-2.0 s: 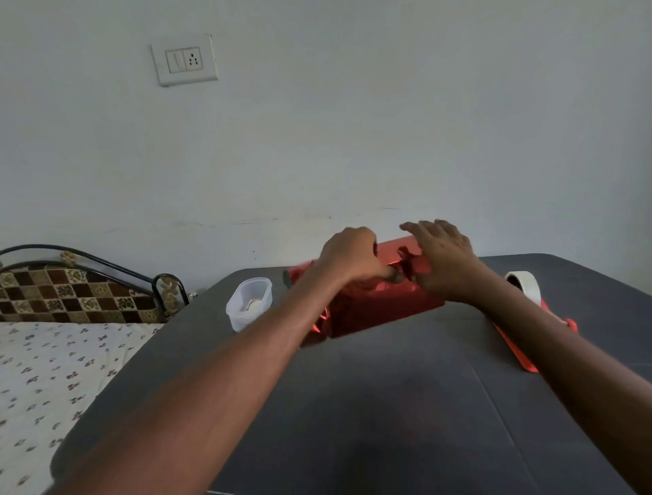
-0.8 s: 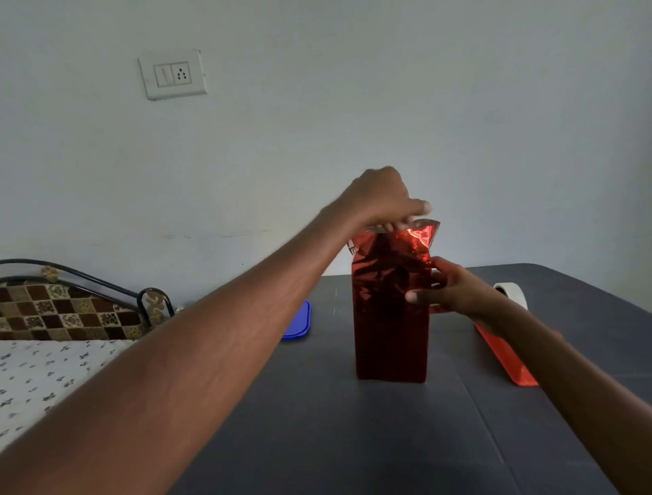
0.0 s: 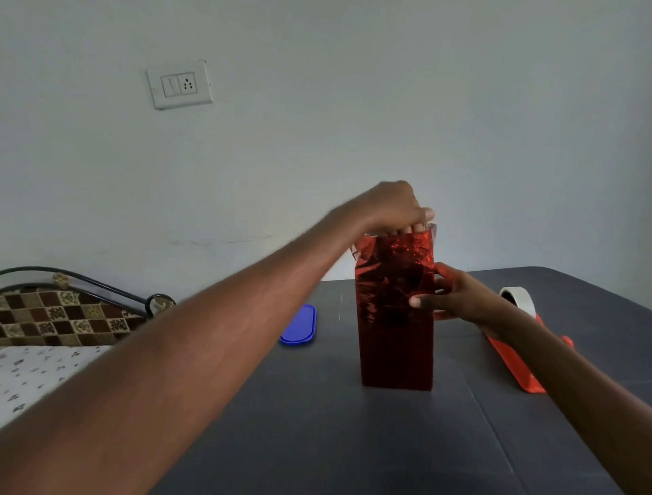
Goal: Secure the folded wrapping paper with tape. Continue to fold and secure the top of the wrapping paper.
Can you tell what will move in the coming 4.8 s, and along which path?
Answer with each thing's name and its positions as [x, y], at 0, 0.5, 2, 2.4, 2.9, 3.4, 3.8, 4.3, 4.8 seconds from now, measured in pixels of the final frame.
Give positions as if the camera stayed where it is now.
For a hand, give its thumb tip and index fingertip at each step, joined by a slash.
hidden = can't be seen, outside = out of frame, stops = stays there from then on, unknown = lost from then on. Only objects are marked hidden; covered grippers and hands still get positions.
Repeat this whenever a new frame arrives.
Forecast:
left hand: [429, 222]/[409, 234] [369, 244]/[375, 229] [362, 240]/[360, 227] [395, 242]/[397, 223] [378, 196]/[380, 197] [341, 266]/[342, 266] [362, 264]/[361, 260] [368, 267]/[368, 260] [370, 267]/[377, 260]
right hand: [410, 304]/[411, 274] [411, 305]/[410, 274] [410, 313]/[406, 279] [408, 312]/[405, 278] [410, 308]/[408, 277] [409, 303]/[404, 274] [408, 302]/[404, 274] [397, 254]/[394, 212] [402, 280]/[402, 275]

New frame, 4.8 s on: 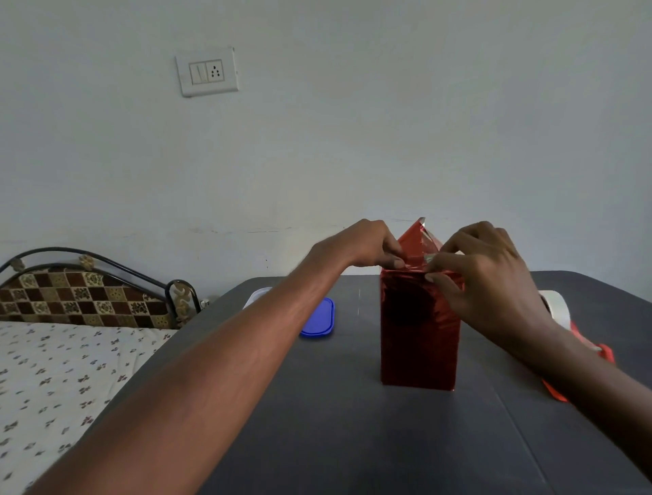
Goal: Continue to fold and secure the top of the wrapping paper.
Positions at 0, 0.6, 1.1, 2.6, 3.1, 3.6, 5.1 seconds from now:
piece of clear tape: hidden hidden hidden [584, 340] [585, 345] [590, 358] [414, 243]
left hand: [399, 263]/[405, 256] [402, 260]/[400, 262] [425, 271]/[412, 263] [428, 270]/[423, 263] [434, 271]/[428, 264] [432, 271]/[427, 264] [424, 270]/[419, 259]
right hand: [435, 276]/[436, 271] [434, 298]/[435, 289] [440, 307]/[439, 295] [587, 337]/[599, 340] [599, 346]/[594, 355] [583, 353]/[591, 360] [420, 239]/[422, 239]

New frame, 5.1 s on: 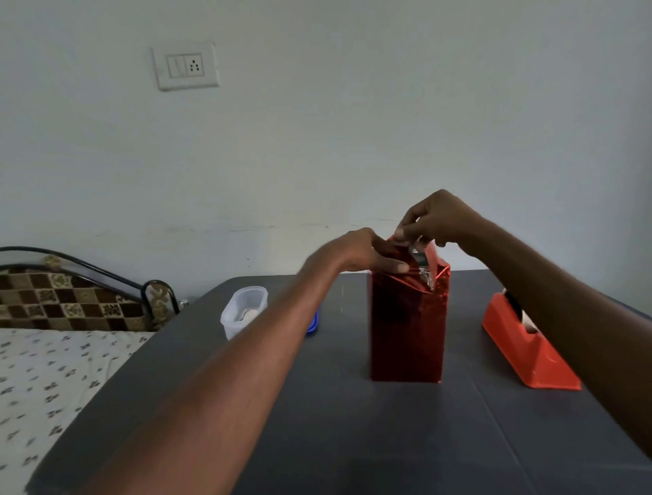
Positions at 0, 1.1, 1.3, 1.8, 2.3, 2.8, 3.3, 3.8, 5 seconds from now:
box wrapped in red foil paper: [407, 316] [406, 315] [407, 315] [407, 316] [407, 315] [406, 315] [407, 315] [421, 319] [430, 317]
left hand: [405, 266]/[400, 257] [398, 264]/[400, 258] [402, 265]/[402, 256] [407, 269]/[404, 257] [407, 266]/[402, 256] [385, 245]/[370, 238] [391, 258]/[378, 258] [396, 236]/[389, 242] [403, 243]/[408, 231]
right hand: [401, 237]/[403, 236] [407, 234]/[433, 248] [412, 261]/[419, 269] [411, 261]/[420, 270] [414, 257]/[422, 268] [427, 265]/[433, 270] [439, 216]/[443, 220] [423, 284]/[430, 267] [466, 268]/[463, 279]

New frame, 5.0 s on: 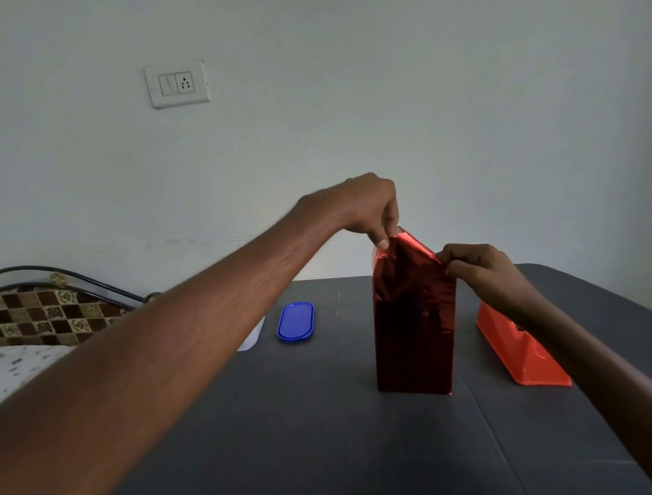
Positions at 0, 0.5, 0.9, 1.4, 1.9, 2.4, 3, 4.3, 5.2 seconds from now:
left hand: [384, 247]/[387, 236] [385, 242]/[382, 231] [392, 232]/[377, 221] [382, 209]/[384, 211] [389, 245]/[396, 238] [362, 264]/[362, 264] [384, 264]/[383, 260] [392, 261]/[403, 258] [416, 271]/[413, 258]
right hand: [447, 269]/[445, 280] [449, 262]/[445, 281] [445, 259]/[429, 271] [447, 259]/[430, 265] [440, 247]/[437, 272] [434, 254]/[456, 278] [430, 260]/[446, 280] [415, 274]/[413, 264] [424, 303]/[422, 288]

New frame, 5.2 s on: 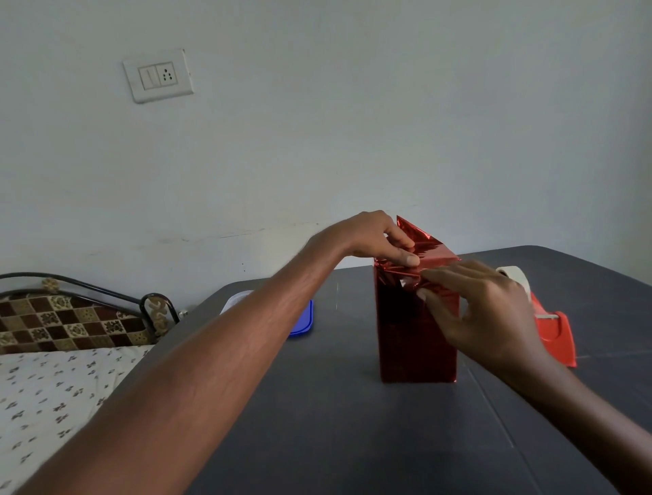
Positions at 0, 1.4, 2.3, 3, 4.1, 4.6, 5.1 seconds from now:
piece of clear tape: hidden hidden [536, 311] [541, 306] [486, 243] [409, 247] hidden
right hand: [425, 292]/[422, 276] [410, 255]/[418, 260] [556, 307]/[556, 303] [543, 300]/[550, 303] [496, 245]/[502, 260] [401, 247]/[417, 250] [413, 237]/[432, 246]

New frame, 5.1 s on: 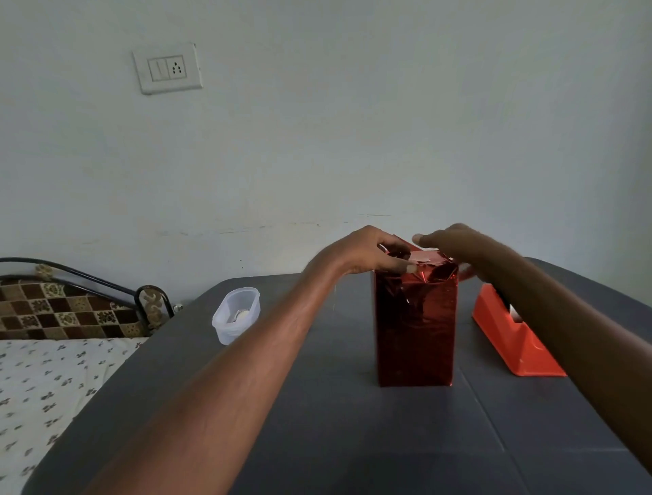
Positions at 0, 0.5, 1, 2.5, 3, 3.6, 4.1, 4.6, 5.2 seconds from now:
left hand: [413, 268]/[413, 253] [412, 270]/[411, 253] [411, 268]/[406, 245] [409, 230]/[409, 221] [405, 224]/[399, 211] [394, 262]/[386, 259] [389, 231]/[389, 224] [401, 229]/[399, 227] [399, 225]/[397, 227]
right hand: [415, 242]/[432, 252] [409, 263]/[408, 270] [406, 259]/[412, 266] [438, 258]/[439, 264] [399, 229]/[403, 229] [404, 227]/[407, 231] [405, 219]/[409, 222] [407, 218]/[408, 219] [425, 236]/[429, 240]

